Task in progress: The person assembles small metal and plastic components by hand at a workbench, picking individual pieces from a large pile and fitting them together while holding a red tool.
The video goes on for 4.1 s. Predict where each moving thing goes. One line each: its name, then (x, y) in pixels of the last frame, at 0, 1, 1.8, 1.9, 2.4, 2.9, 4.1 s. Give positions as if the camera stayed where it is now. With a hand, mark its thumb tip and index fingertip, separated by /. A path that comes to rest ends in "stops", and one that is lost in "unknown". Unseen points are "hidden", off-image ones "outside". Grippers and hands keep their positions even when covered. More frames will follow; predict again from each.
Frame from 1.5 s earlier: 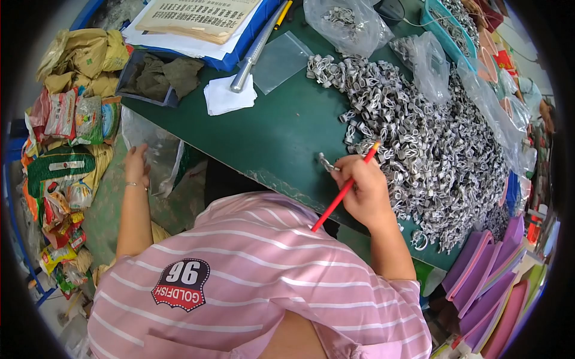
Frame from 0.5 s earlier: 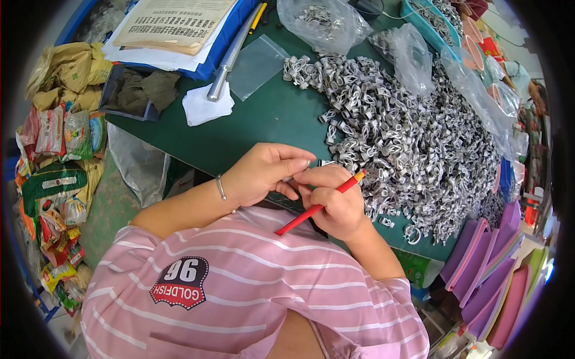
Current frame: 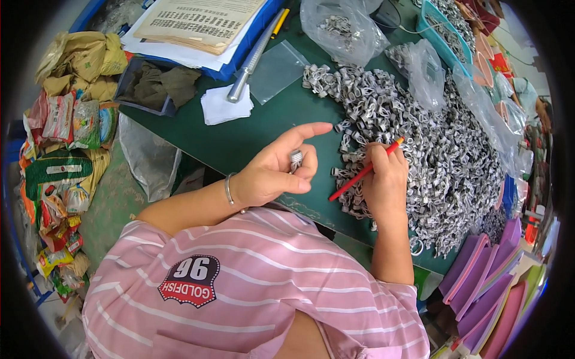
red pencil with yellow tip: (366, 170) (343, 181) (350, 198) (345, 201) (383, 146) (392, 95) (376, 106)
small silver metal clasp: (296, 160) (292, 146) (288, 154) (289, 154) hidden hidden hidden
small silver metal clasp: hidden (324, 150) (330, 163) (330, 168) hidden hidden hidden
left hand: (315, 185)/(326, 128) (310, 157)/(313, 147) (310, 169)/(318, 158) (309, 164)/(317, 158) (159, 126)/(164, 126) (171, 131)/(154, 119) (354, 92)/(352, 81)
right hand: (374, 168)/(372, 157) (329, 160)/(348, 165) (333, 174)/(360, 175) (327, 179)/(358, 179) (371, 125)/(386, 122) (387, 80)/(389, 75) (370, 98)/(377, 88)

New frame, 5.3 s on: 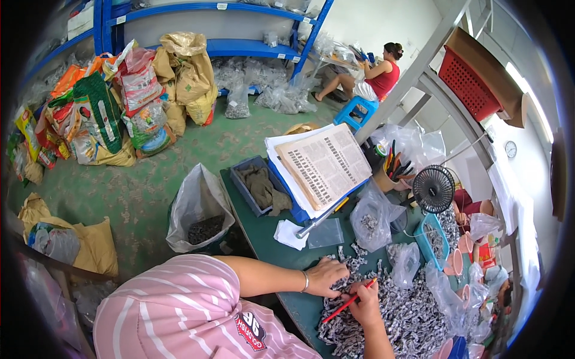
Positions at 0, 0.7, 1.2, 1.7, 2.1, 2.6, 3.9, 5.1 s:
red pencil with yellow tip: (349, 302) (351, 299) (347, 295) (347, 298) (349, 295) (373, 295) (371, 312) (349, 306)
left hand: (340, 294)/(344, 277) (147, 117)/(142, 119) (74, 140)/(75, 144) (77, 137)/(78, 144) (205, 142)/(208, 132) (361, 247)/(353, 243) (352, 289)/(354, 291) (357, 322)/(355, 323)
right hand: (345, 297)/(354, 293) (353, 292)/(355, 286) (347, 288)/(354, 286) (346, 292)/(354, 290) (348, 290)/(353, 290) (374, 286)/(380, 285) (371, 306)/(380, 306) (350, 300)/(356, 301)

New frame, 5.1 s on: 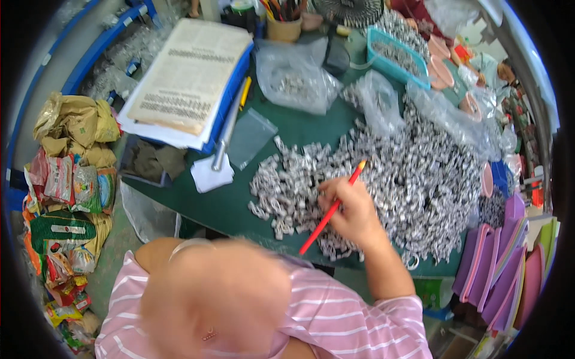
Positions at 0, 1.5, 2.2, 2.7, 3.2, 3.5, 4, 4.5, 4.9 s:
red pencil with yellow tip: (332, 209) outside hidden hidden hidden (373, 210) (354, 169) (355, 167) (350, 170)
small thin metal ring: hidden hidden hidden hidden hidden hidden (242, 174) (256, 162) (266, 157)
right hand: (329, 199)/(335, 198) outside (487, 339)/outside unknown

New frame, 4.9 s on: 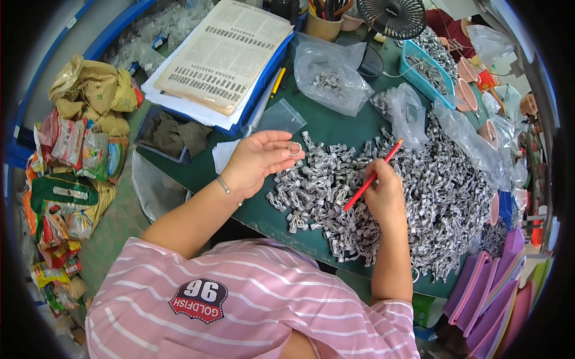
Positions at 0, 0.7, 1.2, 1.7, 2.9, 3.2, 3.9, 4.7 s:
red pencil with yellow tip: (372, 176) (324, 121) (396, 174) (365, 204) (360, 226) (366, 229) (432, 170) (369, 200)
small thin metal ring: (295, 149) (252, 155) hidden hidden hidden hidden hidden hidden
small silver metal clasp: hidden hidden hidden (331, 197) (330, 216) (332, 214) hidden hidden
left hand: (288, 150)/(290, 136) (257, 159)/(260, 147) (290, 191)/(290, 174) (322, 211)/(323, 187) (324, 227)/(328, 214) (320, 213)/(325, 204) (303, 228)/(312, 216) (327, 235)/(330, 218)
right hand: (370, 179)/(373, 173) (325, 127)/(325, 121) (384, 173)/(393, 171) (342, 203)/(353, 208) (335, 220)/(354, 223) (334, 224)/(360, 224) (421, 153)/(429, 161) (361, 205)/(362, 204)

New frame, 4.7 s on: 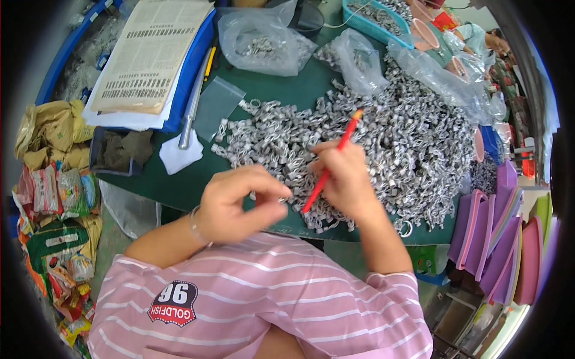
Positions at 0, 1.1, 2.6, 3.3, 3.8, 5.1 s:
red pencil with yellow tip: (332, 162) (284, 141) hidden (353, 150) (343, 194) (350, 171)
small silver metal clasp: hidden hidden hidden hidden (302, 172) (272, 182)
right hand: (324, 169)/(324, 168) (287, 142)/(283, 134) (482, 104)/(478, 106) (354, 136)/(356, 134) (315, 179)/(329, 179) (340, 152)/(348, 148)

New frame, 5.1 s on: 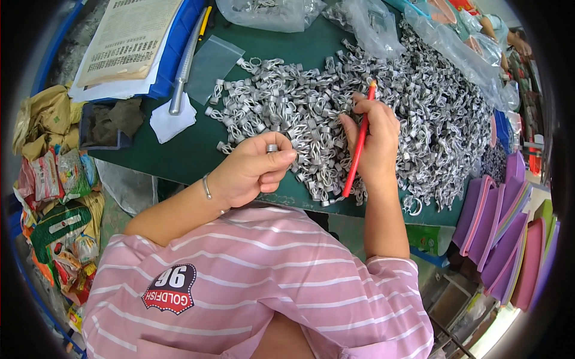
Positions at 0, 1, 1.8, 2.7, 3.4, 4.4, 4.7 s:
red pencil with yellow tip: (360, 139) (354, 186) (342, 180) (347, 175) (375, 165) (353, 189) (352, 200)
small silver metal clasp: (272, 149) (277, 151) hidden (261, 154) (257, 165) (266, 161) (266, 157)
small silver metal clasp: hidden hidden (324, 146) (302, 155) hidden hidden hidden
left hand: (288, 151)/(295, 154) (295, 151)/(307, 141) (228, 105)/(229, 99) (293, 160)/(292, 146) (275, 139)/(283, 136) (299, 172)/(298, 157) (286, 158)/(296, 149)
right hand: (350, 117)/(360, 113) (309, 170)/(348, 162) (331, 156)/(339, 154) (313, 161)/(332, 153) (352, 132)/(360, 135) (312, 174)/(344, 168) (310, 180)/(344, 184)

